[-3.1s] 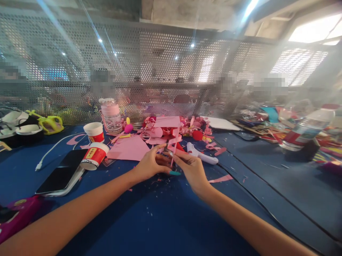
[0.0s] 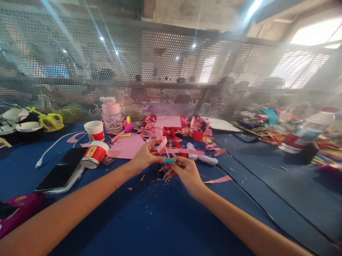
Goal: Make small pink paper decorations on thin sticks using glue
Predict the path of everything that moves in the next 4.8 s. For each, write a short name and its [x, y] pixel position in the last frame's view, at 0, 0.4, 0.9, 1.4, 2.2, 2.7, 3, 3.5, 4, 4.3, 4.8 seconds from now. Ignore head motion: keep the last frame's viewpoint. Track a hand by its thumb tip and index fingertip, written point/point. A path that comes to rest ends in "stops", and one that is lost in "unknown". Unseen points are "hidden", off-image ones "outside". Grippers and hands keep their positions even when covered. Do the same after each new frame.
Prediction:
left hand: [170, 160]/[166, 141] [167, 152]/[164, 143] [165, 150]/[161, 141] [169, 147]/[169, 157] [170, 152]/[160, 157] [167, 150]/[161, 151] [164, 149]/[159, 151] [168, 152]/[157, 155] [169, 153]/[161, 155] [168, 153]/[167, 154] [165, 154]/[159, 154]
right hand: [168, 161]/[168, 164] [167, 160]/[166, 163] [167, 159]/[168, 162] [174, 155]/[178, 156] [169, 159]/[169, 157] [168, 160]/[168, 158] [170, 158]/[170, 156] [166, 163]/[167, 159] [166, 164]/[167, 160] [165, 164]/[167, 161] [163, 165]/[164, 162]

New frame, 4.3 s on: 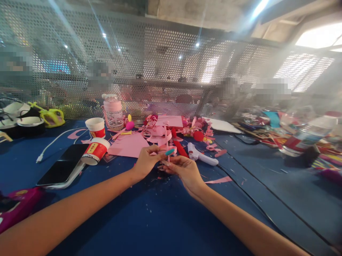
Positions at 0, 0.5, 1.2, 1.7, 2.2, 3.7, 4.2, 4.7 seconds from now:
left hand: [170, 152]/[168, 153] [166, 153]/[160, 153] [165, 153]/[159, 153] [164, 152]/[159, 153] [166, 154]/[158, 155] [166, 153]/[156, 137] stops

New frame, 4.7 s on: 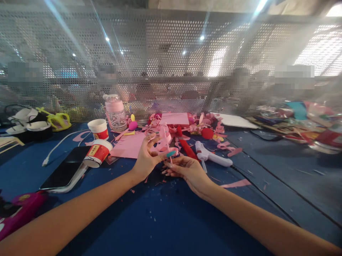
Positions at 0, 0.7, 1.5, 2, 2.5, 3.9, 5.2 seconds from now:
thin stick wrapped with pink paper strip: [169, 149] [170, 150] [172, 149] [164, 146] [158, 141] [165, 141] [166, 143]
white hot glue gun: [211, 156] [211, 156] [211, 156] [211, 156] [206, 154] [195, 154] [194, 154]
left hand: [170, 154]/[158, 136] [169, 154]/[158, 138] [167, 154]/[170, 149] [167, 150]/[168, 151] [165, 149]/[160, 146] [169, 153]/[168, 151] [169, 154]/[161, 146]
right hand: [169, 165]/[171, 163] [170, 165]/[172, 162] [172, 163]/[173, 160] [167, 167]/[169, 161] [216, 163]/[213, 153] [191, 158]/[195, 162] [191, 157]/[195, 161]

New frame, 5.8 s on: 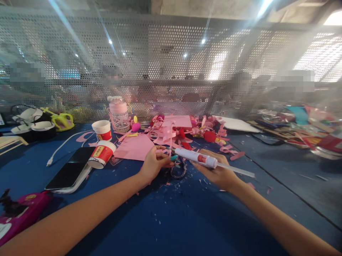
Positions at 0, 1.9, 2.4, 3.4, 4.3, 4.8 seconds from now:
thin stick wrapped with pink paper strip: [171, 146] [172, 146] [171, 147] [174, 149] [180, 154] [180, 153]
white hot glue gun: [199, 157] [204, 156] [210, 143] [220, 165] stops
left hand: [176, 158]/[166, 149] [176, 158]/[168, 149] [175, 156]/[166, 148] [176, 159]/[168, 150] [183, 167]/[173, 155] [182, 167]/[173, 156]
right hand: [196, 162]/[200, 165] [197, 161]/[199, 164] [214, 150]/[214, 147] [190, 165]/[189, 165] [188, 155]/[191, 156] [188, 156]/[189, 156]

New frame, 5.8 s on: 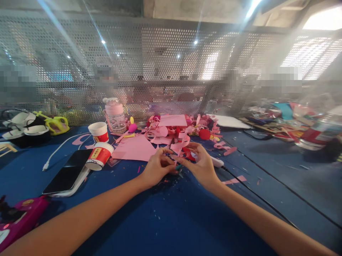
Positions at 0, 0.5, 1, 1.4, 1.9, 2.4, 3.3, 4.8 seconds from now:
thin stick wrapped with pink paper strip: [178, 151] [180, 151] [171, 147] [175, 147] [177, 149] [172, 152] stops
left hand: [179, 166]/[172, 155] [179, 169]/[174, 158] [176, 161]/[165, 152] [178, 165]/[162, 156] [171, 155]/[167, 156] [172, 157]/[167, 162] [170, 155]/[165, 161] [163, 159]/[178, 158]
right hand: [177, 157]/[184, 145] [175, 159]/[182, 146] [184, 153]/[193, 145] [173, 163]/[171, 163] [174, 162]/[172, 162] [169, 170]/[169, 169] [172, 167]/[170, 166] [172, 168]/[173, 169]

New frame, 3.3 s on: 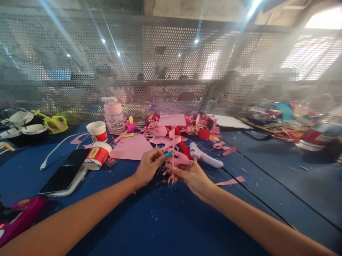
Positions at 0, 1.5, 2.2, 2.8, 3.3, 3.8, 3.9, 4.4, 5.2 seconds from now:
left hand: [169, 155]/[163, 161] [161, 159]/[177, 158] [173, 158]/[164, 164] [173, 157]/[162, 168] [171, 158]/[162, 169] [170, 161]/[165, 170] [170, 160]/[164, 169] [171, 158]/[159, 168] [173, 161]/[170, 158]

